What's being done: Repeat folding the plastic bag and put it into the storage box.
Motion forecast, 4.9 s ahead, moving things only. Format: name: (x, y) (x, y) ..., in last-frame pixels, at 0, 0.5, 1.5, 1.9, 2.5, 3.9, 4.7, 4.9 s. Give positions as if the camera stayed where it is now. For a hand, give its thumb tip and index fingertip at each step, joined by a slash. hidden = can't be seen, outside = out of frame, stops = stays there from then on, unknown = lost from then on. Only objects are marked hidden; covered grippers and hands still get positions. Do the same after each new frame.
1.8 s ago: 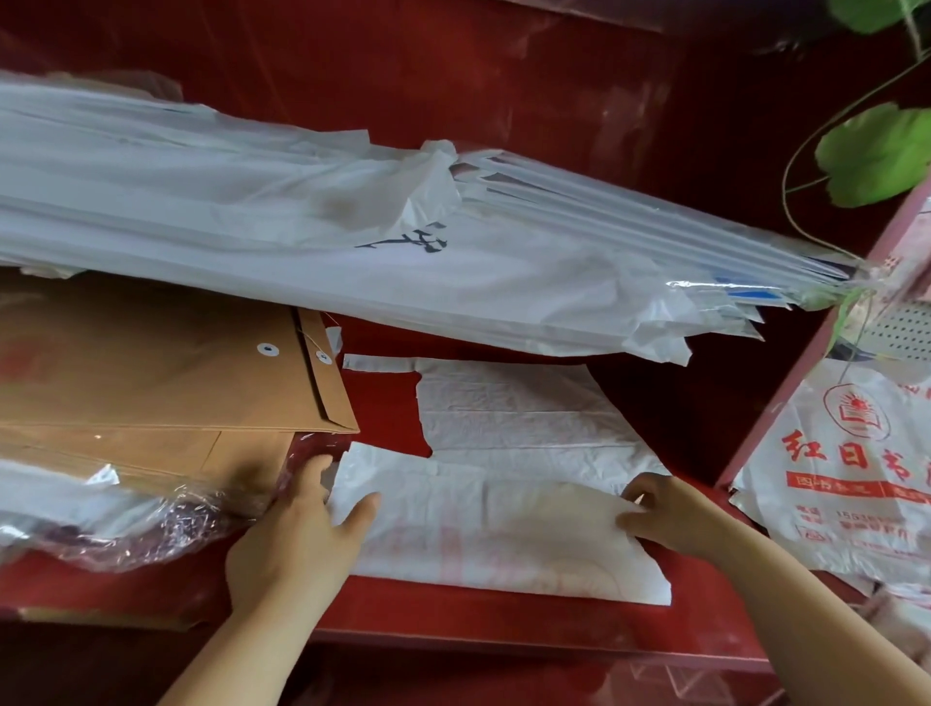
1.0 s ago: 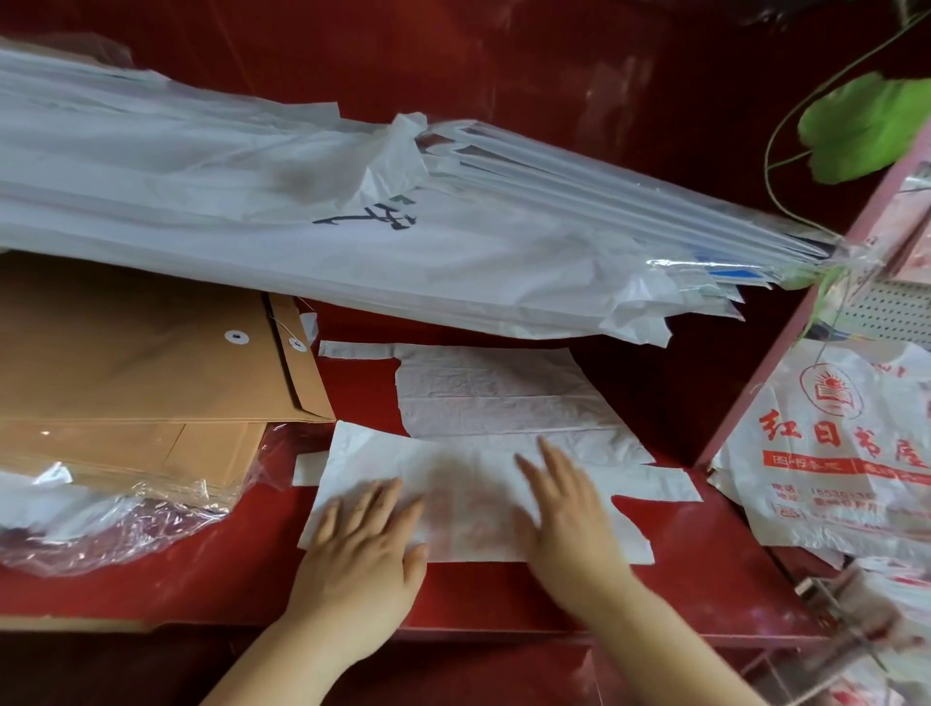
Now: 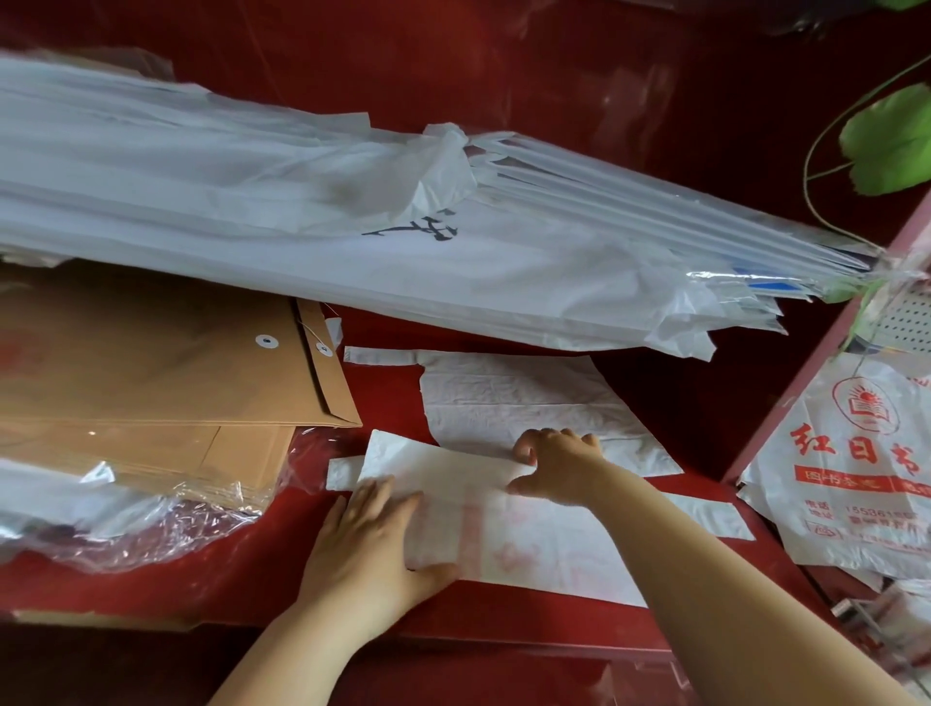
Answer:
white plastic bag with faint red print: (516, 527) (522, 524) (536, 537) (531, 554) (507, 559) (505, 538) (510, 521) (512, 525)
left hand: (470, 570)/(430, 464) (445, 515)/(435, 479) (558, 696)/(548, 553) (458, 670)/(496, 627) (415, 630)/(437, 613) (429, 570)/(428, 595) (453, 554)/(449, 570) (440, 571)/(478, 528)
right hand: (503, 480)/(510, 448) (526, 465)/(541, 474) (609, 658)/(605, 602) (620, 653)/(608, 603) (571, 658)/(566, 610) (570, 588)/(586, 658) (559, 529)/(585, 562) (568, 534)/(601, 537)

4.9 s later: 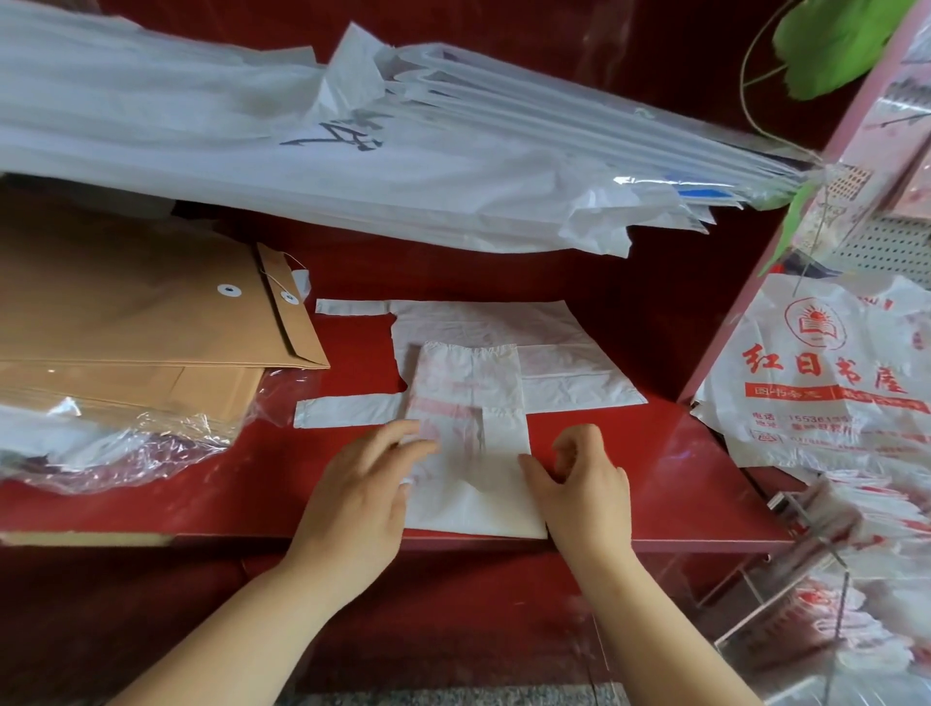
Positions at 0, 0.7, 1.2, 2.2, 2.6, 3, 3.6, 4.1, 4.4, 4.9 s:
white plastic bag with faint red print: (468, 441) (478, 470) (473, 474) (477, 481) (481, 470) (474, 476) (481, 489) (486, 483) (480, 471) (465, 495)
left hand: (401, 484)/(435, 443) (421, 553)/(439, 550) (422, 464)/(400, 511) (445, 591)/(454, 500) (446, 520)/(457, 482) (431, 470)/(402, 395) (453, 550)/(450, 496) (441, 488)/(435, 488) (420, 466)/(402, 414) (449, 531)/(438, 487)
right hand: (523, 448)/(551, 447) (550, 549)/(517, 518) (545, 485)/(539, 492) (504, 561)/(509, 502) (550, 526)/(530, 522) (532, 488)/(538, 457) (513, 547)/(521, 505) (544, 501)/(540, 493) (524, 449)/(540, 418) (517, 487)/(506, 488)

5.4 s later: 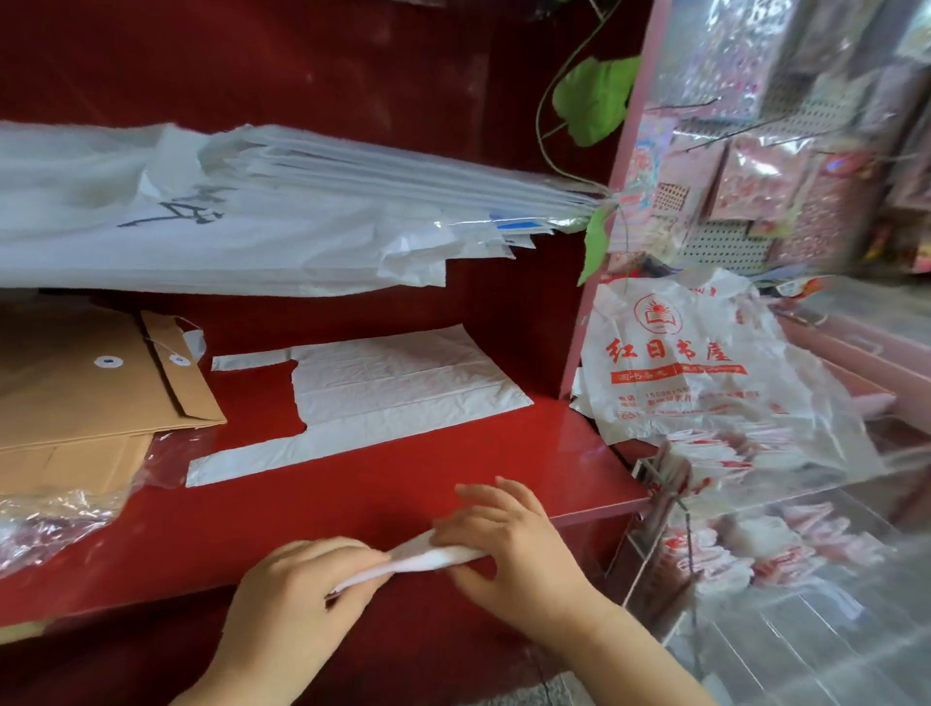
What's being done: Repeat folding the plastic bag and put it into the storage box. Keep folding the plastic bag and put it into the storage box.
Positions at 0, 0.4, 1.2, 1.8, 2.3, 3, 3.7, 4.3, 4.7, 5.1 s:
white plastic bag with faint red print: (415, 558) (639, 582) (821, 514) (880, 505) (856, 531) (845, 532) hidden hidden hidden hidden
white plastic bag with bold red lettering: (393, 390) (393, 390) (393, 390) (393, 390) (393, 390) (393, 390) (393, 390) (393, 390) (393, 390) (402, 412)
left hand: (381, 558)/(388, 570) (639, 563)/(623, 566) (780, 498)/(803, 505) (853, 484)/(841, 496) (837, 501)/(818, 502) (851, 528)/(868, 514) (728, 535)/(729, 447) (465, 492)/(449, 506) (392, 512)/(385, 523) (385, 553)/(383, 486)
right hand: (444, 564)/(428, 557) (657, 568)/(675, 594) (858, 520)/(815, 489) (879, 553)/(844, 540) (894, 561)/(867, 529) (874, 515)/(852, 500) (842, 543)/(850, 519) (731, 467)/(720, 451) (442, 438)/(441, 385) (389, 453)/(409, 441)

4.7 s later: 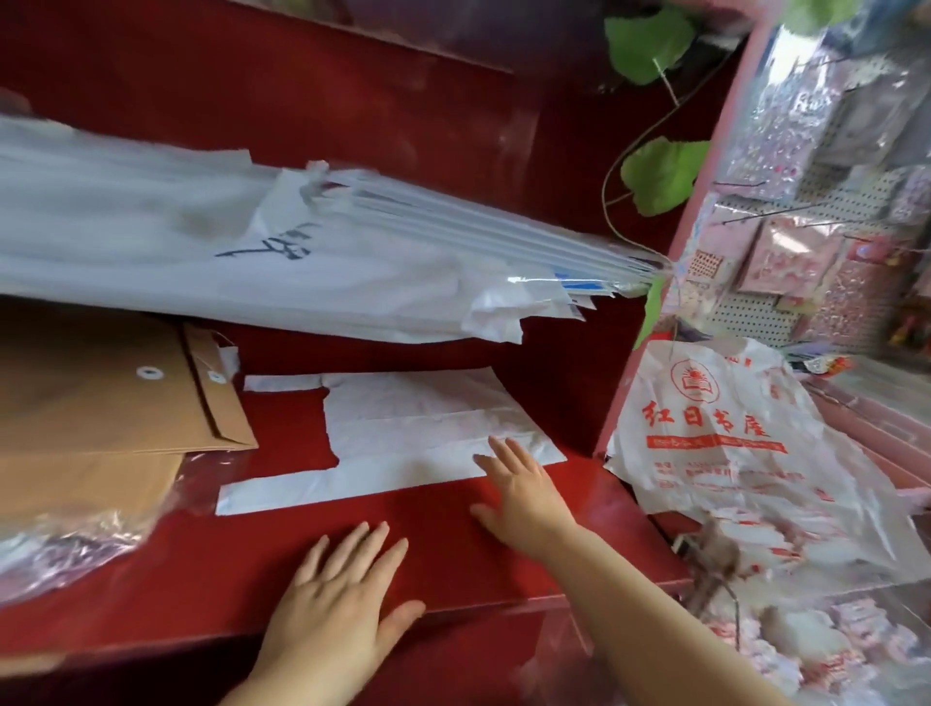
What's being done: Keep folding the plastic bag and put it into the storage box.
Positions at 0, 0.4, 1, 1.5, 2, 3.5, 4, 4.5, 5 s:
white plastic bag with bold red lettering: (419, 434) (426, 460) (424, 538) (437, 533) (463, 500) (450, 532) (451, 525) (427, 549) (425, 561)
left hand: (423, 570)/(406, 577) (413, 615)/(411, 538) outside/(357, 575) (226, 529)/(256, 515) (262, 439)/(258, 456) (451, 534)/(444, 589) (461, 534)/(452, 485) (405, 470)/(389, 433) (361, 531)/(366, 511)
right hand: (470, 489)/(471, 433) (419, 502)/(433, 487) (495, 668)/(492, 560) (584, 571)/(580, 582) (586, 477)/(581, 481) (568, 477)/(580, 487) (470, 513)/(484, 512) (583, 538)/(545, 482) (552, 510)/(556, 472)

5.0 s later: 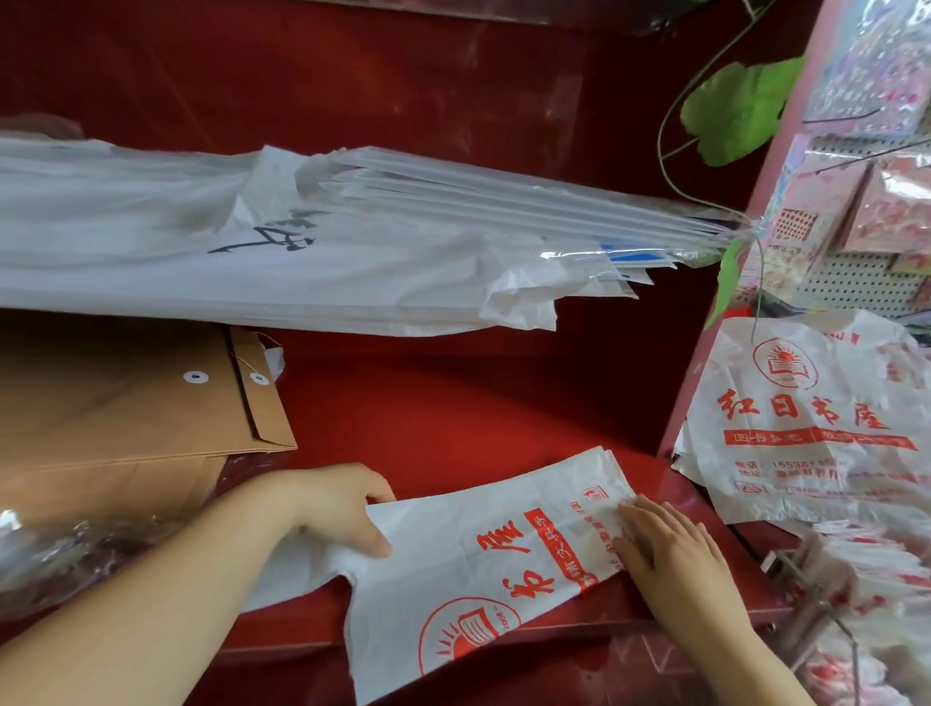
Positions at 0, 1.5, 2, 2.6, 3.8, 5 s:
white plastic bag with bold red lettering: (480, 560) (459, 536) (455, 523) (461, 516) (470, 530) (489, 528)
left hand: (396, 542)/(403, 519) (393, 648)/(421, 590) (385, 569)/(401, 596) (424, 512)/(384, 525) (416, 586)/(414, 596) (469, 659)/(483, 551)
right hand: (611, 521)/(615, 475) (536, 633)/(516, 601) (518, 588)/(520, 603) (529, 558)/(525, 522) (531, 589)/(540, 586) (548, 567)/(530, 539)

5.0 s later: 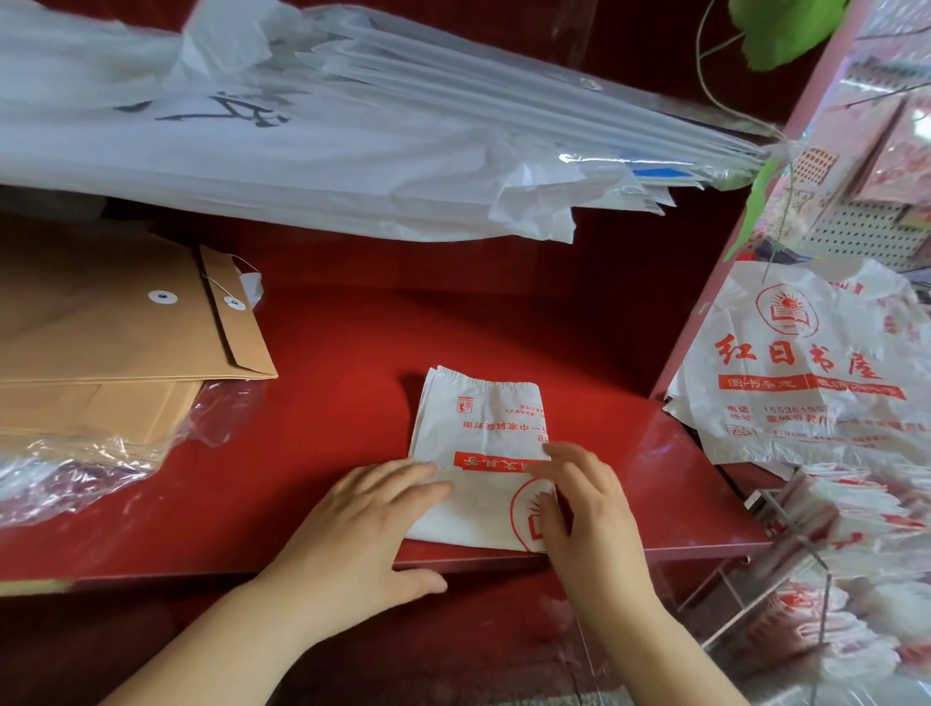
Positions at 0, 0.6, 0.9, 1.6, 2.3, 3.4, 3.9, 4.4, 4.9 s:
white plastic bag with bold red lettering: (480, 460) (484, 479) (477, 470) (491, 505) (496, 493) (672, 561) outside outside outside
left hand: (458, 583)/(473, 483) (418, 503)/(428, 475) (422, 474)/(407, 411) (463, 571)/(467, 517) (474, 505)/(428, 389) (627, 566)/(643, 537) outside outside outside
right hand: (538, 500)/(521, 473) (549, 502)/(547, 497) (541, 471)/(560, 419) (538, 567)/(519, 474) (551, 482)/(552, 428) (710, 564)/(719, 562) outside outside outside

